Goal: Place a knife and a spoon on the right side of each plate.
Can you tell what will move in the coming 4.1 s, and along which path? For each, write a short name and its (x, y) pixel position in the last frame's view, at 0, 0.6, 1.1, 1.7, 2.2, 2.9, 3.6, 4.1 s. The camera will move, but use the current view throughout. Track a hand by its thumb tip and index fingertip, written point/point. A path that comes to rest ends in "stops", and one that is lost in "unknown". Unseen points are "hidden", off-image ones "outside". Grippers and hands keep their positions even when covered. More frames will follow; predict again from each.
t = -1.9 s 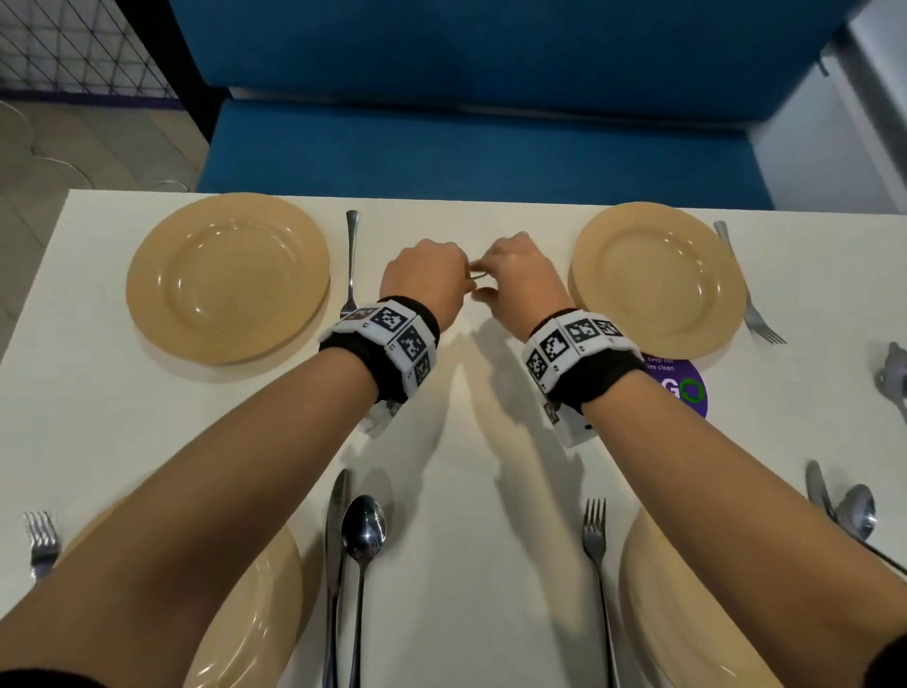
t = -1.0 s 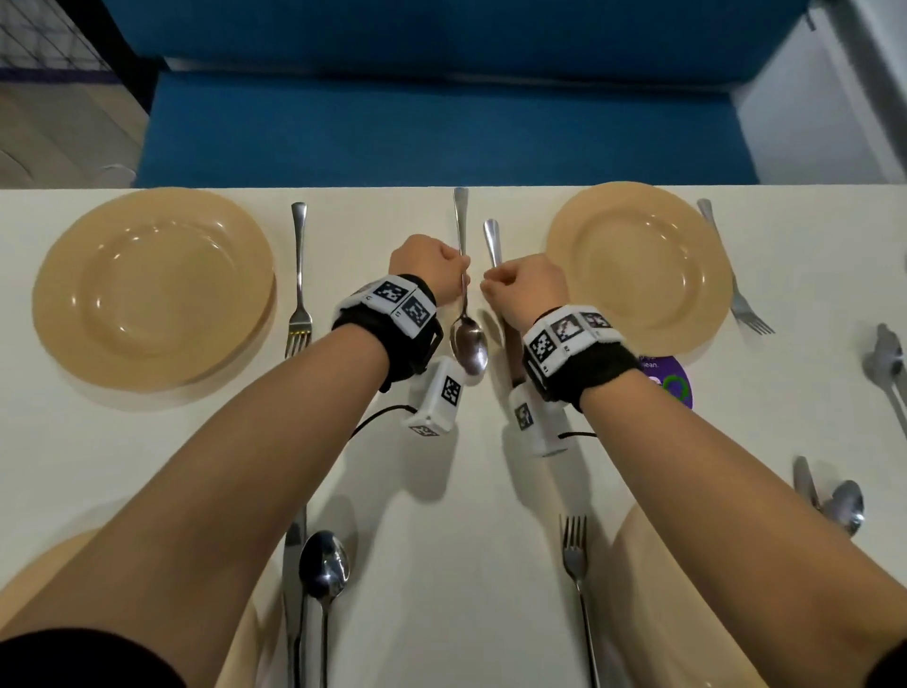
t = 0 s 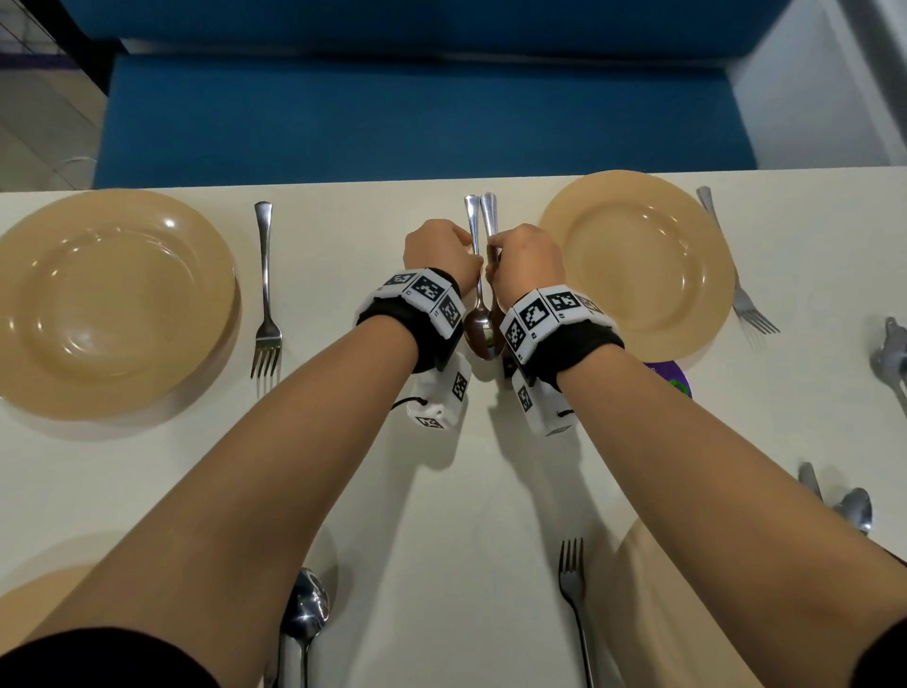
metal spoon: (890, 370) (890, 370) (890, 370) (890, 370) (861, 397) (823, 406) (611, 266) (325, 309)
metal table knife: (898, 348) (898, 348) (898, 348) (898, 348) outside outside (746, 302) (315, 401)
left hand: (476, 255)/(468, 237) (482, 263)/(474, 239) (478, 263)/(474, 235) (687, 310)/(664, 262) outside outside (655, 334)/(650, 341) (267, 388)/(298, 392)
right hand: (506, 257)/(492, 258) (508, 260)/(501, 258) (508, 260)/(500, 257) (717, 314)/(741, 278) outside outside (683, 333)/(694, 362) (319, 401)/(306, 390)

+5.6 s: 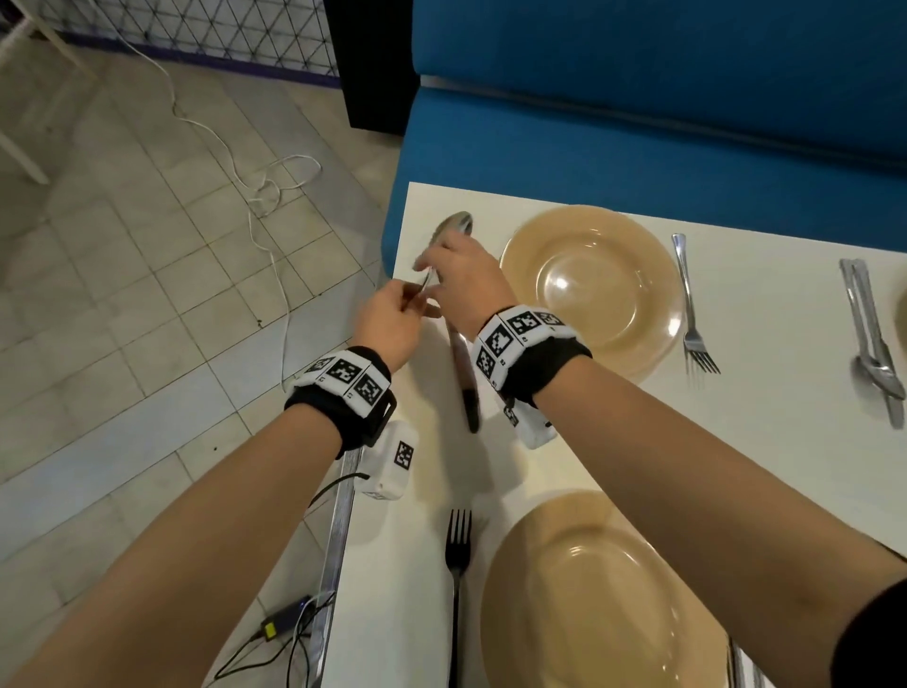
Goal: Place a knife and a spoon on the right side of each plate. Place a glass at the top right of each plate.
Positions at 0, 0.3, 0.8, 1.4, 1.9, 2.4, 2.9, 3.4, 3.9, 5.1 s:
metal spoon: (432, 265) (436, 273) (412, 268) (439, 300) (445, 280) (449, 271) (452, 271) (454, 272) (454, 270) hidden
metal table knife: (461, 355) (457, 343) (459, 339) (458, 316) (459, 289) (464, 285) (466, 284) (466, 285) (466, 284) hidden
left hand: (418, 290)/(425, 293) (430, 278)/(424, 275) (412, 234)/(418, 245) (457, 264)/(441, 278) (451, 255)/(443, 238) (453, 253)/(450, 229) (457, 260)/(455, 237) (454, 264)/(454, 241) (455, 261)/(453, 239) outside
right hand: (430, 279)/(422, 262) (454, 254)/(443, 257) (447, 281)/(443, 274) (458, 280)/(450, 282) (467, 245)/(466, 250) (469, 245)/(474, 244) (477, 245)/(475, 245) (477, 250)/(477, 249) (475, 252)/(478, 248) outside

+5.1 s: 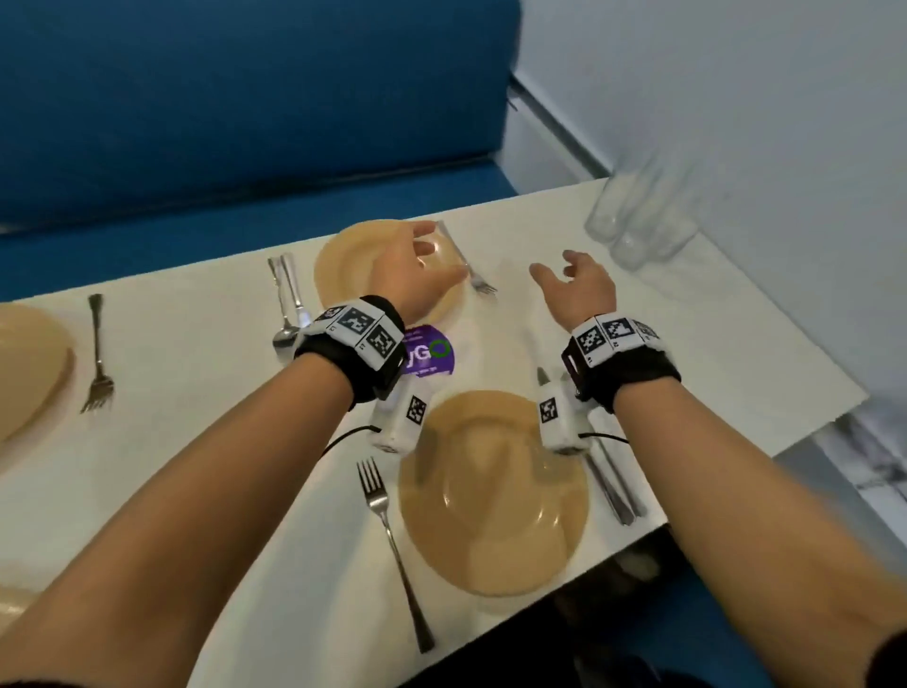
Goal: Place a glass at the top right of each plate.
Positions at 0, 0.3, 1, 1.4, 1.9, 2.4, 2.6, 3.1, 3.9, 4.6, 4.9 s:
clear drinking glass: (645, 224) (645, 224) (647, 229) (544, 245) (250, 325) outside outside outside outside outside outside
clear drinking glass: (676, 217) (676, 217) (684, 226) (602, 238) (375, 301) (78, 414) (22, 457) (21, 468) outside stops
left hand: (464, 265)/(431, 229) (622, 254)/(578, 216) (678, 237)/(641, 214) (585, 249)/(539, 227) (286, 326)/(222, 303) outside outside outside outside stops
right hand: (531, 263)/(563, 252) (665, 255)/(698, 250) (670, 232)/(690, 203) (591, 251)/(611, 213) (341, 327)/(369, 270) (32, 459)/(63, 382) outside outside/(2, 429) outside outside outside

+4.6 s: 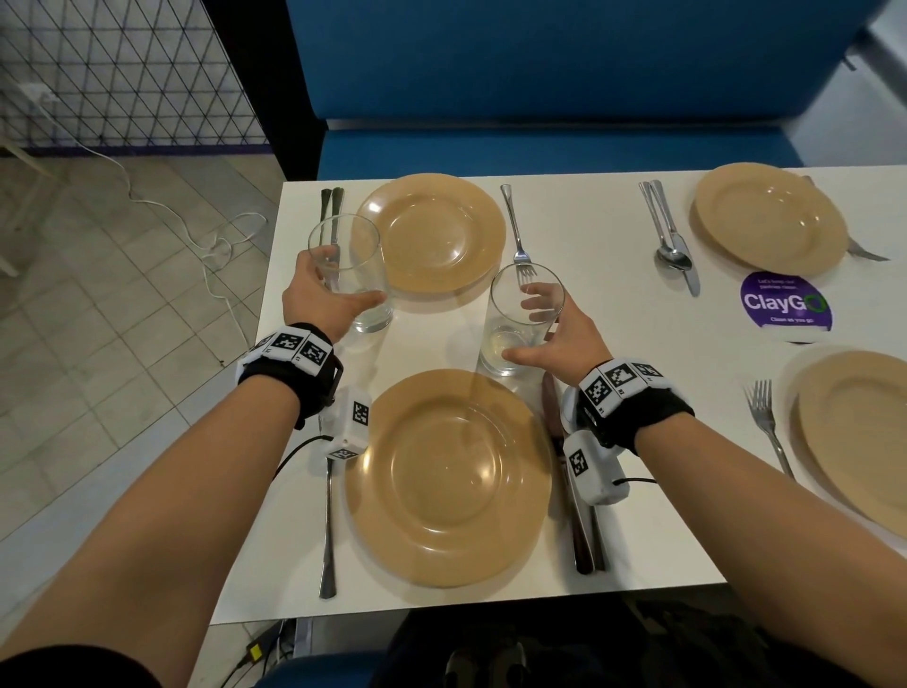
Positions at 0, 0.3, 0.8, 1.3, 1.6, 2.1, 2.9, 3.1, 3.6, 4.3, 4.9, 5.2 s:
clear drinking glass: (354, 272) (355, 272) (367, 293) (367, 293) (367, 293) (367, 293) (367, 293) (367, 293) (367, 293) hidden hidden hidden
clear drinking glass: outside outside outside outside outside outside outside (870, 216) (745, 254) (743, 256) stops
clear drinking glass: outside outside outside outside outside outside outside outside (896, 296) (893, 306) stops
left hand: (383, 289)/(335, 252) (383, 289)/(334, 253) (426, 239)/(342, 174) outside/(850, 148) outside outside outside outside (829, 262)/(773, 228) (827, 269)/(763, 232) (814, 272)/(758, 230) (811, 273)/(753, 232)
right hand: (504, 352)/(521, 292) (503, 352)/(520, 293) (553, 306)/(586, 240) outside outside outside outside outside outside outside outside outside

